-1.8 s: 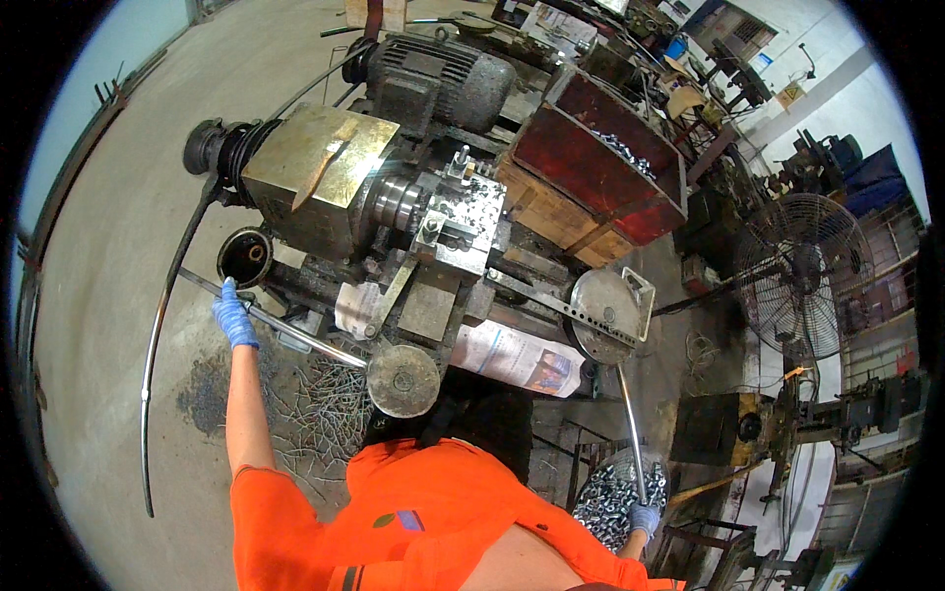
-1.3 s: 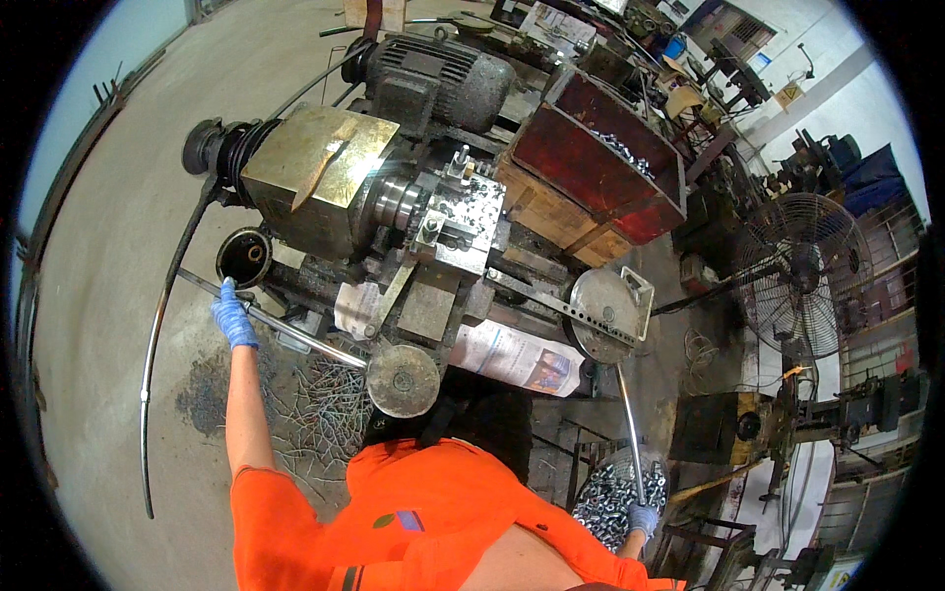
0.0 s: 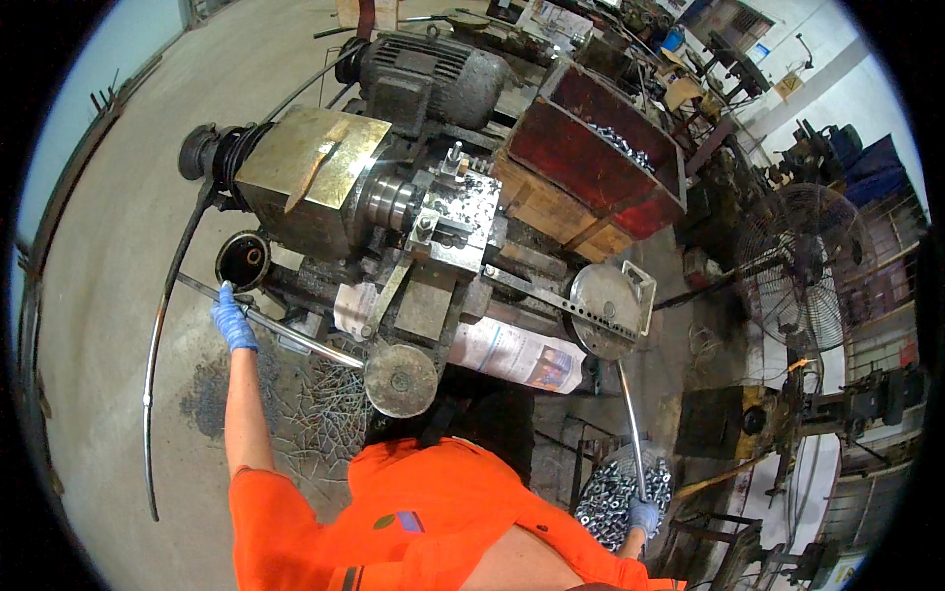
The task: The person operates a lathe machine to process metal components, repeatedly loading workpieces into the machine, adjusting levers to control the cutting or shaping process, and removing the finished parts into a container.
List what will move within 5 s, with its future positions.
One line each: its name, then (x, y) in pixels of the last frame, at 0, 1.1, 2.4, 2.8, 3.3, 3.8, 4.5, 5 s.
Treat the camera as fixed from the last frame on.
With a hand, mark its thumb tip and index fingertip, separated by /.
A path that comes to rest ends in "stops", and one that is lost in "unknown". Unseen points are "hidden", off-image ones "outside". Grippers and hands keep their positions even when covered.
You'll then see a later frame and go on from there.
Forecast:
steel feed lever on large disc: (632, 426) (675, 342) (681, 347) stops
long steel chuck clamping lever: (156, 329) (156, 329) (156, 329) (164, 317) (189, 306) (177, 295) (154, 360) (154, 360)
wooden-handled brush: (314, 167) (314, 167) (314, 167) (314, 167) (314, 167) (314, 167) (295, 172) (350, 150)
small metal workpiece: (412, 211) (412, 211) (412, 211) (464, 180) (540, 141) (616, 108) hidden hidden
left hand: (226, 281)/(235, 288) (212, 295)/(231, 299) (236, 321)/(228, 312) (165, 330)/(159, 339) (199, 349)/(182, 352) (207, 292)/(189, 271) (284, 195)/(279, 173) (338, 149)/(330, 148)
right hand: (634, 500)/(646, 504) (649, 352)/(678, 342) (532, 269)/(543, 256) (372, 221)/(403, 210) (374, 221)/(403, 215) (569, 135)/(592, 121) (530, 366)/(540, 357) (524, 380)/(533, 369)

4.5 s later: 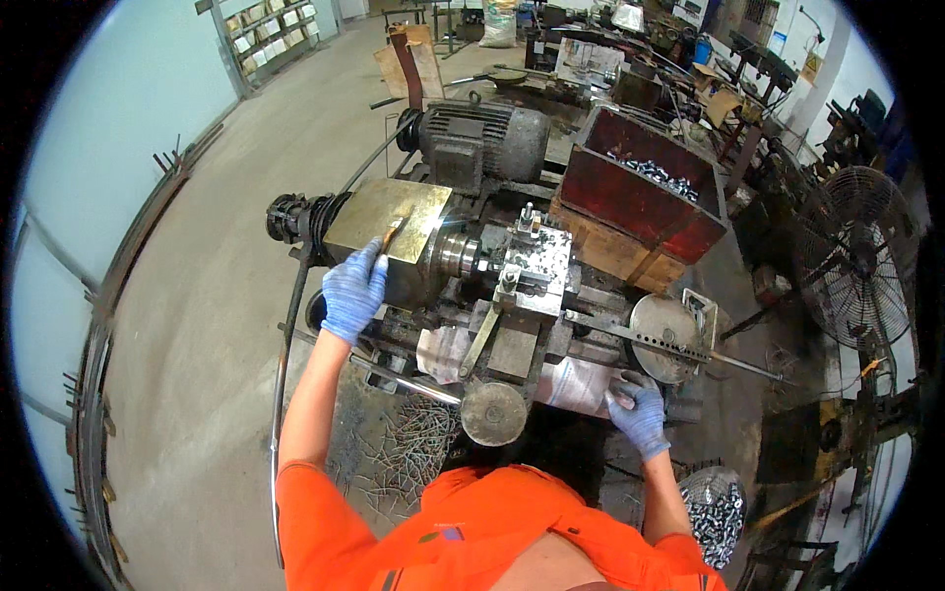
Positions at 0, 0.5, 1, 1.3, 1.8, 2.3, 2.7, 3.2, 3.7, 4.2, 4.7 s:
wooden-handled brush: (390, 236) (438, 215) (483, 274) (459, 290) (397, 219) (391, 228) stops
small metal workpiece: hidden hidden hidden hidden hidden hidden hidden hidden (691, 416) (581, 372) (531, 342)
left hand: (385, 256)/(378, 238) (428, 217)/(420, 215) (476, 292)/(475, 281) (450, 301)/(447, 289) (374, 249)/(364, 229) (403, 335)/(393, 344) (403, 335)/(396, 343) (401, 334)/(396, 344) (485, 329)/(484, 327) (584, 375)/(577, 377) (533, 342)/(525, 345)
right hand: (607, 396)/(616, 387) (603, 409)/(610, 398) (608, 413)/(616, 405) (615, 413)/(622, 405) (632, 436)/(641, 435) (688, 498)/(688, 507) (674, 485)/(680, 496) (671, 485)/(678, 494) (666, 437)/(678, 425) (566, 415)/(574, 392) (524, 383)/(532, 363)

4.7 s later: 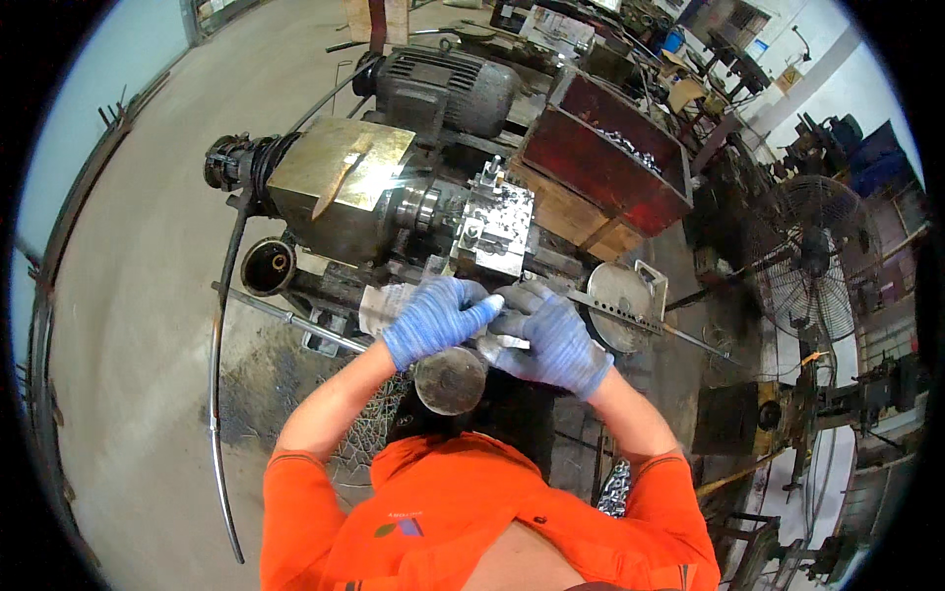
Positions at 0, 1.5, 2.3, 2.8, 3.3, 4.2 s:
steel feed lever on large disc: (703, 346) (703, 346) (703, 346) (696, 341) (701, 366) (663, 414)
long steel chuck clamping lever: (214, 362) (213, 348) (176, 340) stops
small metal workpiece: (498, 306) (442, 211) stops
left hand: (498, 306)/(486, 308) (224, 410)/(214, 416) (191, 331)/(184, 327) (299, 328)/(295, 329) (233, 305)/(236, 307) (249, 285)/(253, 288)
right hand: (490, 351)/(498, 329) (425, 235)/(445, 223) (473, 221)/(489, 213) (640, 304)/(644, 299) (682, 357)/(692, 356) (672, 479)/(680, 482)

